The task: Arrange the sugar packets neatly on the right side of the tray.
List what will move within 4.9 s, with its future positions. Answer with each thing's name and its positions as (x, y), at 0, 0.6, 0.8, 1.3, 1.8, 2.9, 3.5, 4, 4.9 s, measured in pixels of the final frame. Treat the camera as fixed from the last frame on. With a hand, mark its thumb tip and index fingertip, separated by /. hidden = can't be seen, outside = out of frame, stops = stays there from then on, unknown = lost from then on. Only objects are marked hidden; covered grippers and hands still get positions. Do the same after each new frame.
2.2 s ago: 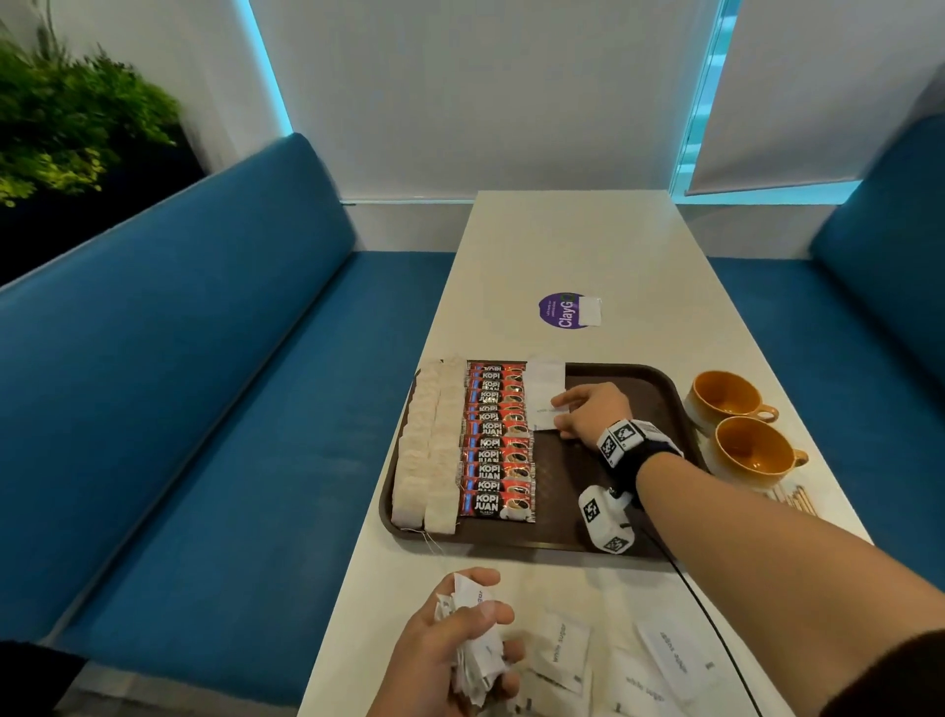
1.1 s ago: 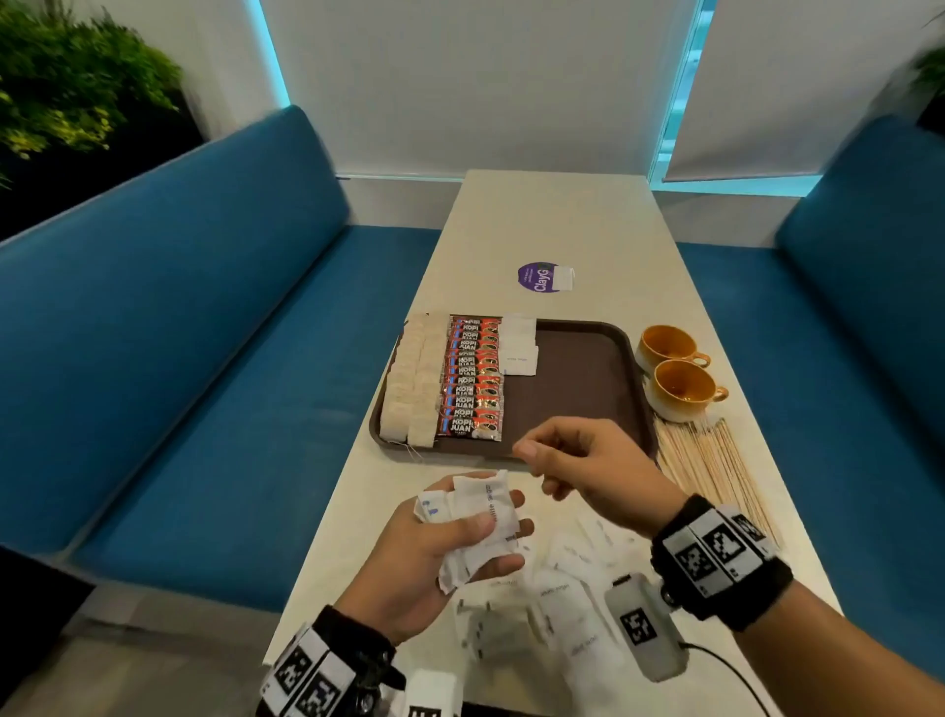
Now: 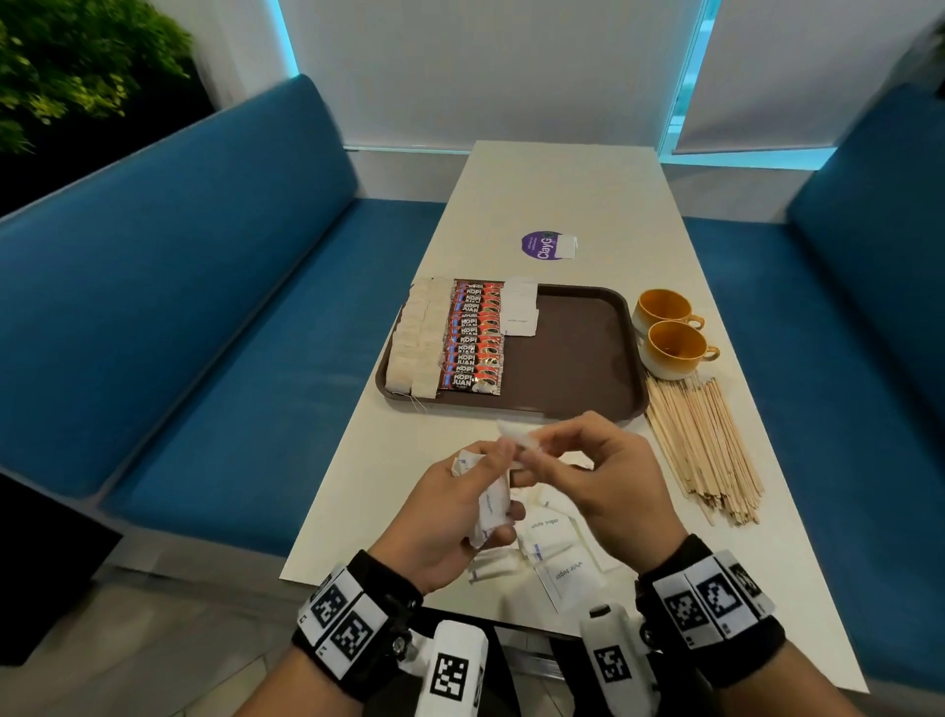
bunch of white sugar packets: (486, 500) (476, 493) (474, 485) (476, 475) (473, 470) (448, 456) (436, 445) (443, 449) (479, 496)
white sugar packet: (518, 439) (516, 438) (524, 446) (537, 435) (527, 446) (532, 329) (516, 331) stops
left hand: (512, 442)/(523, 458) (508, 450)/(507, 454) (513, 456)/(509, 457) (520, 465)/(507, 460) (515, 437)/(505, 440) (473, 465)/(480, 424) (457, 457)/(470, 428) (464, 463)/(481, 432) (521, 493)/(517, 454)
right hand: (529, 455)/(535, 441) (545, 454)/(544, 438) (540, 462)/(540, 422) (554, 455)/(556, 411) (547, 463)/(547, 419) (546, 339)/(546, 323) (525, 337)/(524, 326) (532, 326)/(532, 316) (528, 490)/(528, 480)

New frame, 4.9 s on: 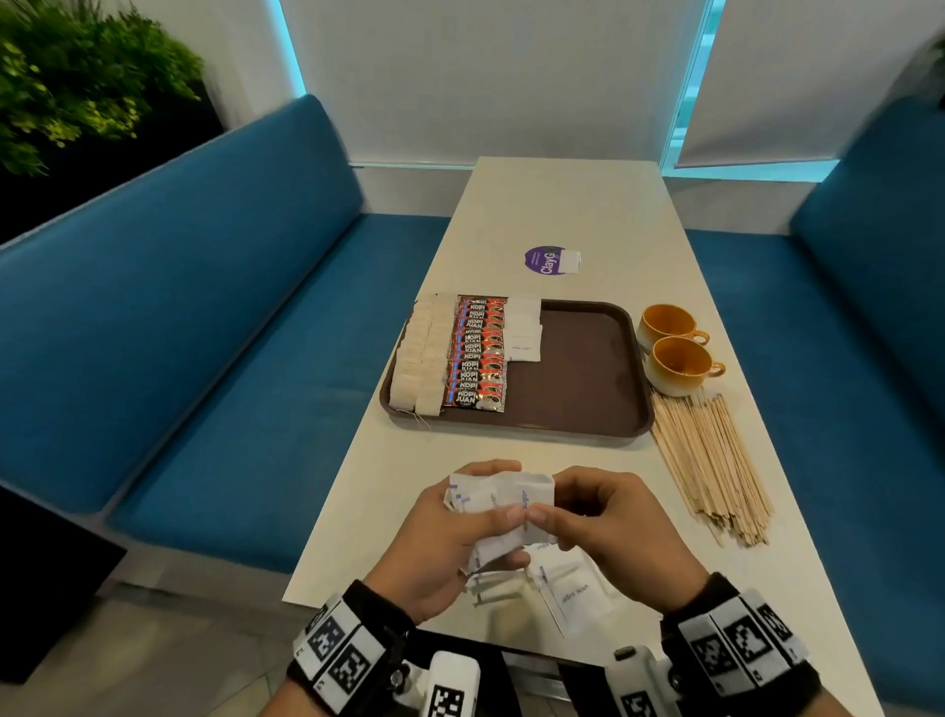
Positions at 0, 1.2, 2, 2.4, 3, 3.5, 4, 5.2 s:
bunch of white sugar packets: (483, 519) (469, 520) (460, 505) (461, 487) (450, 482) (444, 476) (444, 470) (478, 507)
white sugar packet: (529, 498) (522, 478) (515, 486) (520, 450) (533, 341) (521, 360) (521, 351) (522, 350)
left hand: (526, 516)/(521, 475) (506, 497)/(501, 501) (486, 461)/(483, 479) (502, 477)/(491, 468) (484, 490)/(484, 457) (473, 485)/(482, 460) (469, 476)/(481, 458) (512, 509)/(516, 471)
right hand: (532, 514)/(532, 503) (543, 496)/(540, 465) (535, 502)/(531, 456) (536, 473)/(536, 431) (543, 356)/(544, 340) (529, 364)/(525, 354) (522, 356)/(521, 346) (526, 484)/(528, 475)

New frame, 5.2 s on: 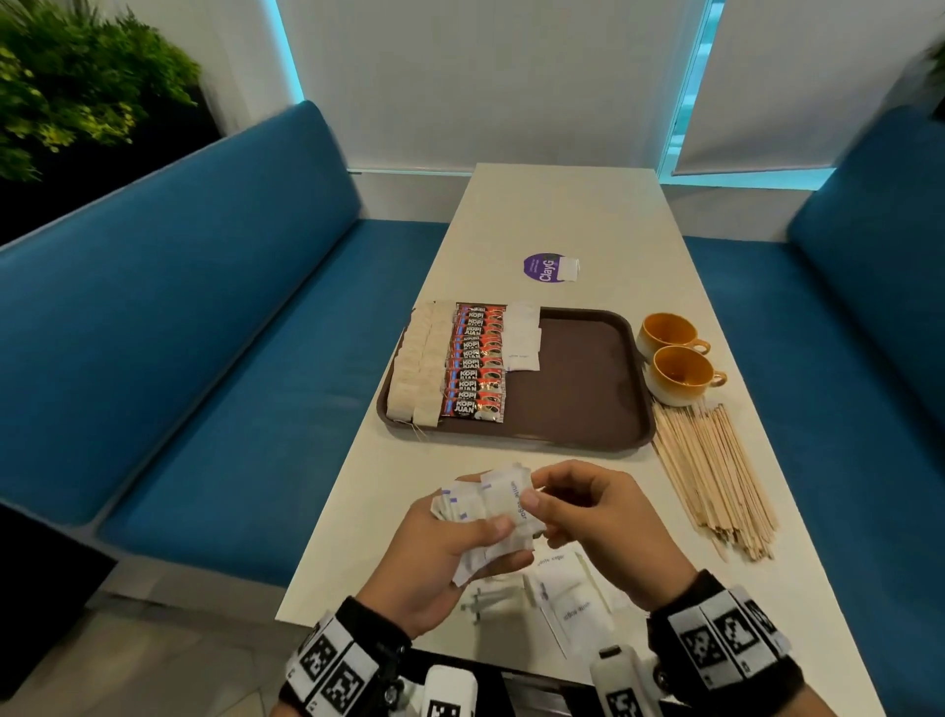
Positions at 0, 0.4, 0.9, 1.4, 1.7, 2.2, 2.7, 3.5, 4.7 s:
bunch of white sugar packets: (477, 523) (468, 542) (468, 536) (471, 536) (471, 527) (449, 500) (441, 494) (434, 490) (471, 545)
white sugar packet: (509, 495) (539, 515) (526, 509) (523, 508) (533, 488) (526, 438) (527, 359) (521, 364) (523, 367)
left hand: (512, 526)/(516, 486) (509, 503)/(499, 504) (517, 513)/(498, 504) (487, 471)/(495, 496) (522, 525)/(500, 507) (490, 471)/(475, 464) (463, 479)/(470, 459) (454, 488)/(466, 462) (512, 527)/(496, 517)
right hand: (527, 500)/(528, 490) (551, 501)/(534, 502) (550, 517)/(555, 501) (545, 522)/(542, 472) (554, 506)/(557, 459) (545, 453)/(541, 429) (542, 368)/(538, 356) (529, 360)/(527, 355) (543, 502)/(555, 487)

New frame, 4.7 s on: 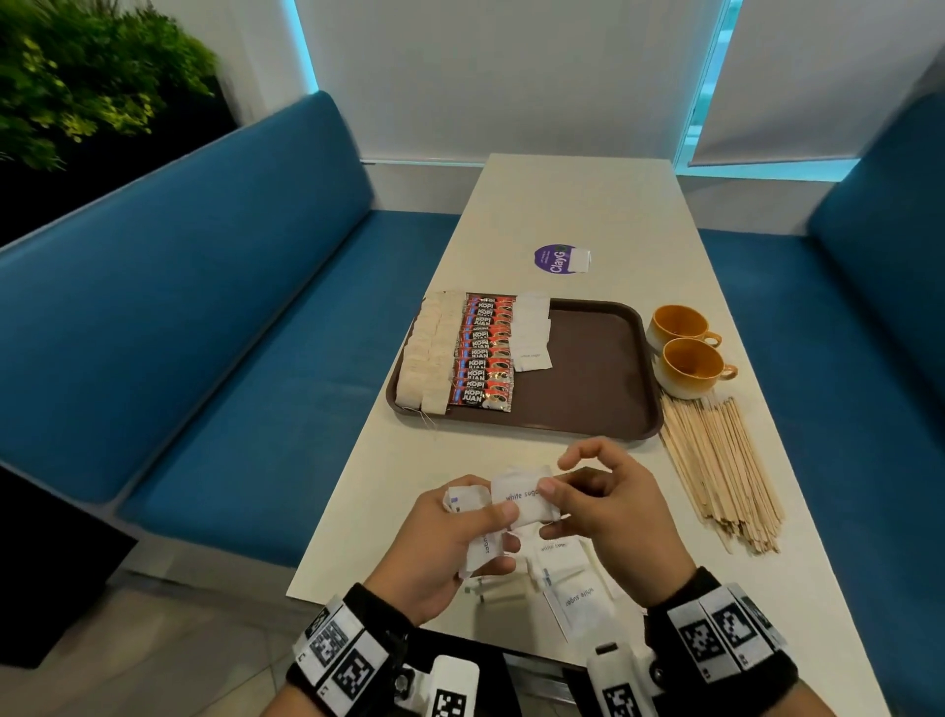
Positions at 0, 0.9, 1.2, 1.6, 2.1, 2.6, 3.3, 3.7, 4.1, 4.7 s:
bunch of white sugar packets: (475, 528) (474, 526) (476, 525) (473, 513) (465, 487) (453, 480) (453, 485) (451, 479) (450, 484) (448, 489)
white sugar packet: (524, 495) (520, 496) (519, 499) (536, 476) (535, 418) (536, 364) (532, 371) stops
left hand: (516, 512)/(501, 502) (516, 484)/(512, 492) (501, 465)/(509, 490) (515, 496)/(506, 498) (499, 465)/(493, 459) (483, 473)/(487, 458) (486, 478)/(484, 464) (485, 478)/(484, 467) (475, 486)/(481, 471) (479, 485)/(478, 473)
right hand: (547, 488)/(560, 474) (541, 510)/(542, 461) (543, 512)/(540, 483) (554, 494)/(556, 450) (549, 437)/(545, 407) (547, 373)/(539, 356) (542, 378)/(548, 363) (562, 342)/(560, 328) (552, 348)/(554, 322) (560, 347)/(559, 335)

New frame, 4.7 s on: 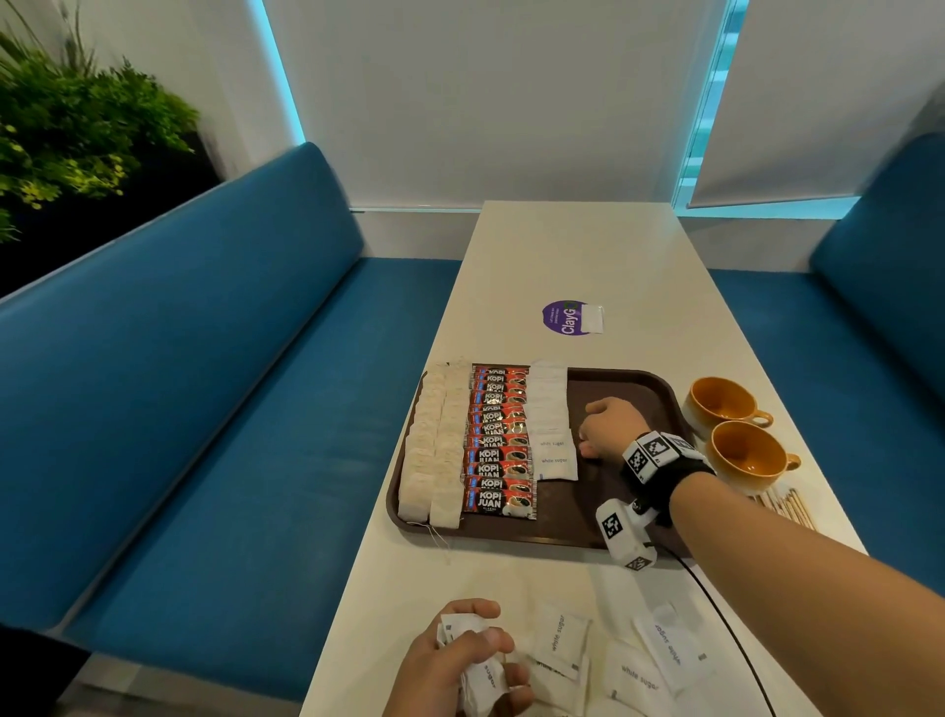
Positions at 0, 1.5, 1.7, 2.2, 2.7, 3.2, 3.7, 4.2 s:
bunch of white sugar packets: (474, 661) (465, 662) (464, 666) (498, 680) outside outside outside outside
white sugar packet: hidden hidden hidden hidden (590, 712) outside outside outside
left hand: (516, 660)/(509, 628) (518, 671)/(510, 627) (500, 659)/(508, 626) (525, 708)/(536, 637) outside/(572, 672) outside outside/(567, 688) (586, 714)/outside
right hand: (586, 432)/(583, 415) (556, 439)/(519, 402) (564, 427)/(532, 386) (575, 580)/(554, 560) (598, 707)/(595, 693) outside/(631, 706) (636, 713)/(634, 688) (640, 707)/(642, 705)

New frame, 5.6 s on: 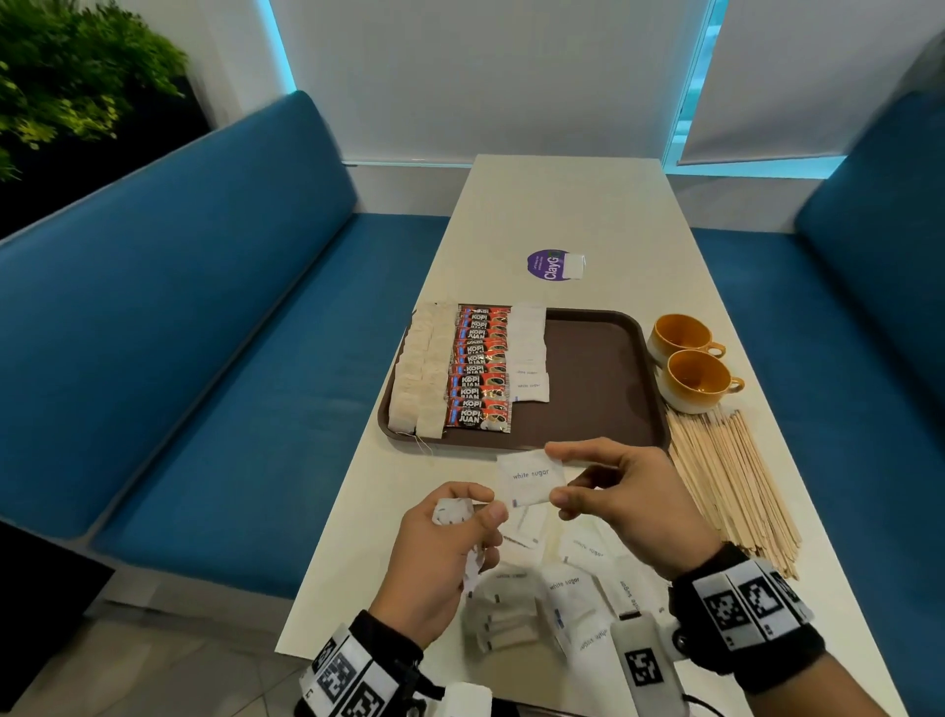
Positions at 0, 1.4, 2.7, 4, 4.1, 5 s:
bunch of white sugar packets: (462, 532) (449, 527) (492, 588) (472, 547) (466, 539) (454, 540)
white sugar packet: (532, 478) (531, 397) (535, 406) (535, 406) (535, 406) hidden
white sugar packet: hidden hidden (542, 554) (539, 503) (541, 486) (530, 412)
left hand: (503, 512)/(493, 501) (462, 541)/(477, 488) (544, 553)/(534, 545) (524, 539)/(503, 517) (514, 527)/(496, 509) (488, 529)/(487, 507)
right hand: (553, 499)/(551, 450) (542, 391)/(549, 374) (560, 533)/(566, 503) (564, 521)/(560, 476) (565, 501)/(561, 460) (539, 422)/(541, 404)

